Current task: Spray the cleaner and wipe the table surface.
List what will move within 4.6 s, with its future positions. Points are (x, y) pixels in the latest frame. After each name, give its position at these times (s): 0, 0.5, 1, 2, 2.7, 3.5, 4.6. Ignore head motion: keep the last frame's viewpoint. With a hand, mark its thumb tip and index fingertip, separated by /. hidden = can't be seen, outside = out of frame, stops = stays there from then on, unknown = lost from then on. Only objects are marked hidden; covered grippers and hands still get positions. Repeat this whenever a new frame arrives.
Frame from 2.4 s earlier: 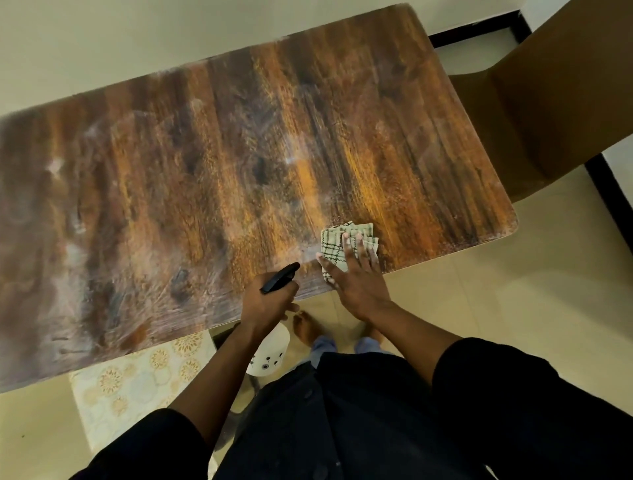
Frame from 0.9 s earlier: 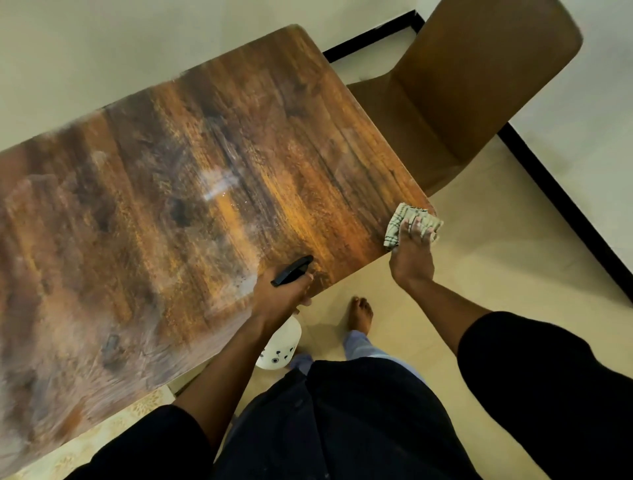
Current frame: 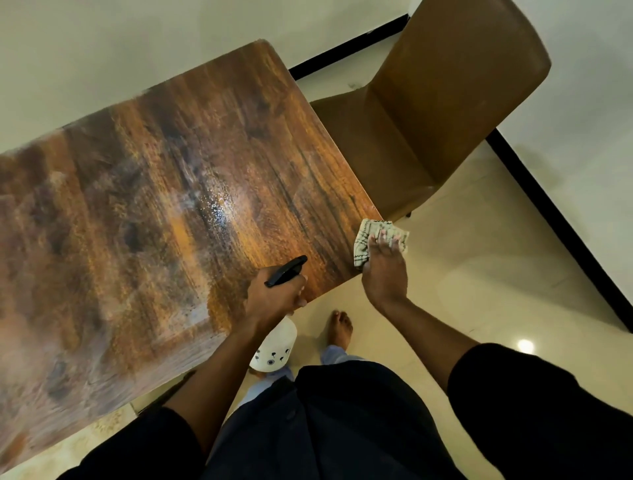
white spray bottle with black nozzle: (277, 341) (270, 337) (274, 338) (233, 372) (169, 420) (121, 458) (135, 462)
checkered cleaning cloth: (380, 241) (346, 175) (368, 225) (262, 285) (264, 259) (257, 278) (270, 312)
left hand: (301, 278)/(297, 283) (282, 270)/(282, 278) (288, 272)/(290, 280) (232, 305)/(233, 311) (171, 347)/(176, 348) (118, 389)/(131, 393) (138, 387)/(141, 396)
right hand: (371, 261)/(377, 236) (337, 202)/(337, 171) (370, 259)/(363, 228) (271, 313)/(242, 291) (259, 287)/(253, 256) (258, 304)/(252, 273) (280, 343)/(263, 314)

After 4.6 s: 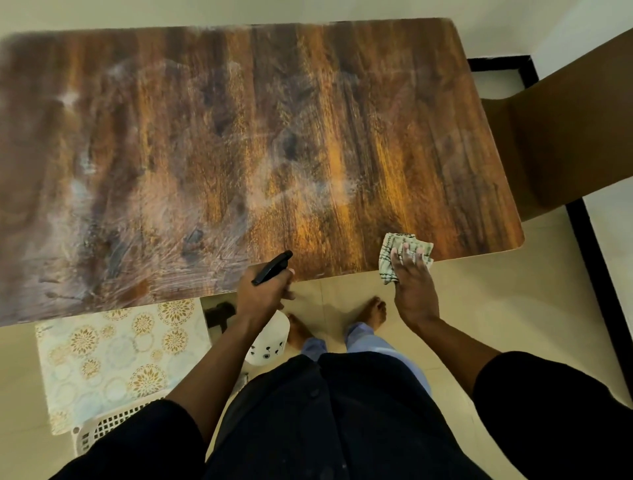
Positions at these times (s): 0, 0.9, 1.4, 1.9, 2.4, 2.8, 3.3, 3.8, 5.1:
white spray bottle with black nozzle: (271, 336) (242, 351) (234, 363) (246, 357) (286, 315) (296, 322) (281, 312) (243, 327) (179, 340)
checkered cleaning cloth: (405, 255) (329, 259) (272, 267) (236, 267) (369, 174) (311, 200) (304, 183) (264, 215) (200, 260)
left hand: (287, 273)/(287, 281) (244, 286)/(248, 285) (224, 299)/(229, 303) (226, 296)/(234, 307) (262, 255)/(267, 262) (275, 254)/(277, 271) (263, 248)/(268, 259) (225, 263)/(231, 276) (170, 276)/(173, 284)
right hand: (404, 286)/(396, 255) (345, 291)/(319, 263) (295, 291)/(264, 275) (262, 286)/(225, 275) (373, 196)/(362, 170) (313, 228)/(297, 204) (318, 200)/(291, 180) (279, 239)/(250, 220) (220, 287)/(187, 272)

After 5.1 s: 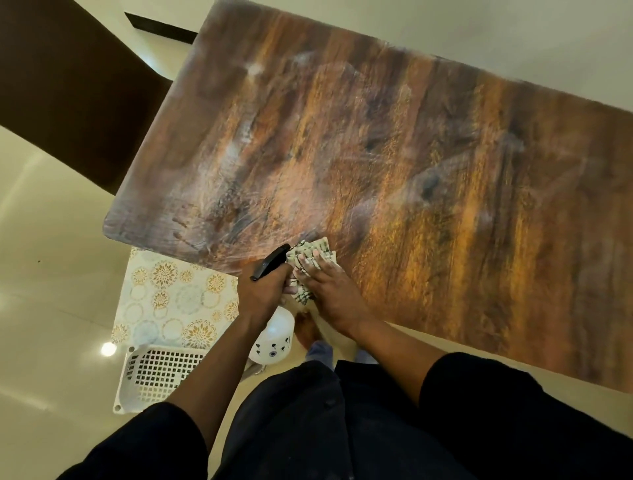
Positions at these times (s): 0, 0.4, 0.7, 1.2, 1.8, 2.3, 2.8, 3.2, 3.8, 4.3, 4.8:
white spray bottle with black nozzle: (274, 333) (298, 331) (326, 330) (402, 340) (470, 352) (491, 341) (503, 322) (499, 313) (541, 312) (543, 311) (574, 317)
checkered cleaning cloth: (311, 262) (457, 255) (431, 264) (495, 291) (523, 313) (604, 343) (567, 320) (545, 303) outside (544, 268) outside
left hand: (287, 269)/(288, 278) (325, 272)/(322, 283) (355, 272)/(351, 281) (440, 287)/(434, 293) (510, 302)/(502, 309) (538, 302)/(530, 305) (553, 291)/(553, 298) (542, 279)/(544, 287) (563, 266)/(569, 273) (557, 257)/(557, 258) (599, 268)/(595, 275)
right hand: (317, 295)/(296, 268) (448, 276)/(452, 248) (415, 288)/(419, 257) (491, 323)/(487, 288) (516, 347)/(507, 317) (596, 369)/(590, 342) (546, 338)/(555, 310) (523, 323)/(543, 293) (614, 272)/(632, 244) (540, 299)/(533, 264) (619, 276)/(629, 247)

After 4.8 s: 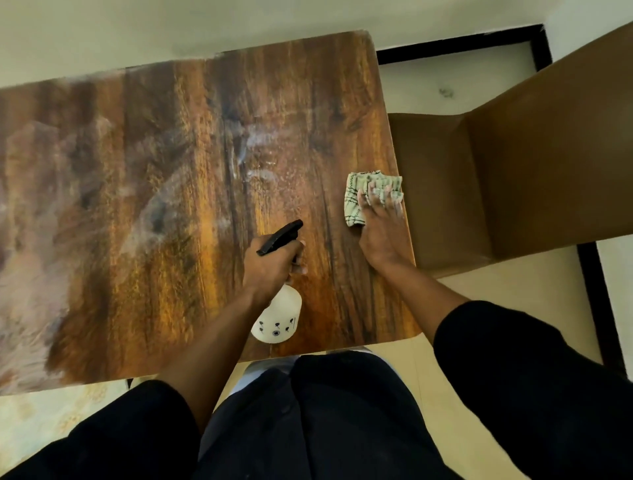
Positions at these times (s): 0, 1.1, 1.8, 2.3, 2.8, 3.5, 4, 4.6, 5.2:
white spray bottle with black nozzle: (279, 312) (298, 239) (304, 240) (311, 233) (311, 221) (308, 193) (303, 180) (291, 145) (292, 157)
checkered cleaning cloth: (372, 195) (388, 165) (367, 153) (370, 121) (385, 176) (369, 97) (372, 141) (353, 32) (364, 92)
left hand: (297, 246)/(299, 254) (311, 170)/(307, 174) (313, 172)/(318, 178) (320, 168)/(324, 181) (323, 156)/(327, 166) (318, 130)/(323, 137) (315, 115)/(319, 121) (302, 70)/(299, 80) (304, 81)/(300, 94)
right hand: (364, 225)/(363, 192) (382, 190)/(380, 157) (365, 183)/(359, 147) (365, 147)/(362, 114) (376, 207)/(380, 167) (362, 126)/(366, 91) (362, 165)/(365, 137) (348, 54)/(348, 23) (360, 121)/(360, 86)

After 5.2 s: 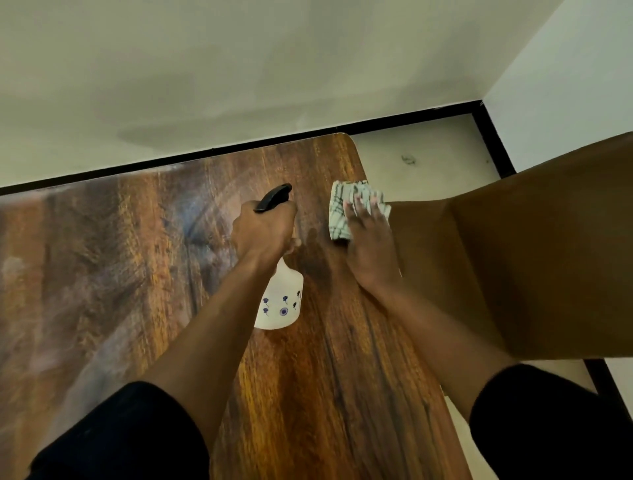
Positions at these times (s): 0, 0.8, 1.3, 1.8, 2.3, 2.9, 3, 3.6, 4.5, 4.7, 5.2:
white spray bottle with black nozzle: (281, 294) (248, 317) (252, 341) (242, 388) (241, 385) (165, 337) (152, 337) (134, 323) (98, 323) (82, 333) (62, 357)
checkered cleaning cloth: (357, 207) (279, 157) (326, 174) (279, 266) (308, 237) (233, 247) (204, 276) (250, 165) (221, 160) (139, 185) (170, 201)
left hand: (290, 208)/(282, 214) (246, 229)/(249, 234) (252, 253)/(252, 248) (237, 291)/(234, 268) (236, 293)/(238, 287) (153, 247)/(153, 224) (147, 245)/(152, 233) (123, 238)/(128, 216) (76, 239)/(74, 213) (58, 247)/(66, 224) (44, 267)/(46, 239)
right hand: (355, 239)/(352, 201) (266, 183)/(264, 139) (323, 199)/(314, 160) (271, 297)/(259, 256) (305, 268)/(295, 226) (223, 288)/(217, 238) (211, 316)/(185, 275) (234, 187)/(241, 149) (213, 181)/(210, 144) (135, 212)/(122, 172) (178, 226)/(153, 188)

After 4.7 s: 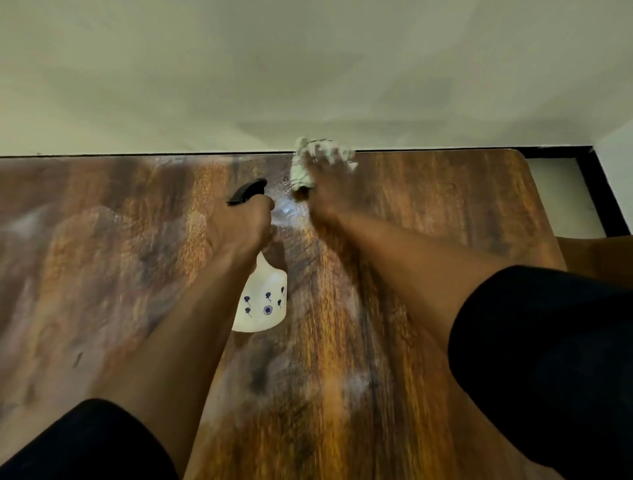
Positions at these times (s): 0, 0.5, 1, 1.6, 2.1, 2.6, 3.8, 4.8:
white spray bottle with black nozzle: (262, 295) (254, 314) (264, 364) (258, 354) (175, 323) (154, 301) (93, 331) (120, 393)
checkered cleaning cloth: (320, 161) (351, 182) (298, 231) (385, 190) (217, 242) (299, 160) (296, 156) (298, 194)
left hand: (266, 204)/(266, 185) (261, 220)/(264, 194) (264, 260)/(260, 248) (252, 257)/(260, 235) (177, 231)/(181, 233) (167, 212)/(173, 188) (93, 234)/(106, 204) (121, 282)/(123, 252)
right hand: (309, 188)/(308, 147) (350, 208)/(339, 166) (295, 267)/(279, 222) (376, 214)/(374, 173) (221, 282)/(191, 248) (290, 184)/(291, 144) (286, 178)/(286, 139) (300, 224)/(284, 180)

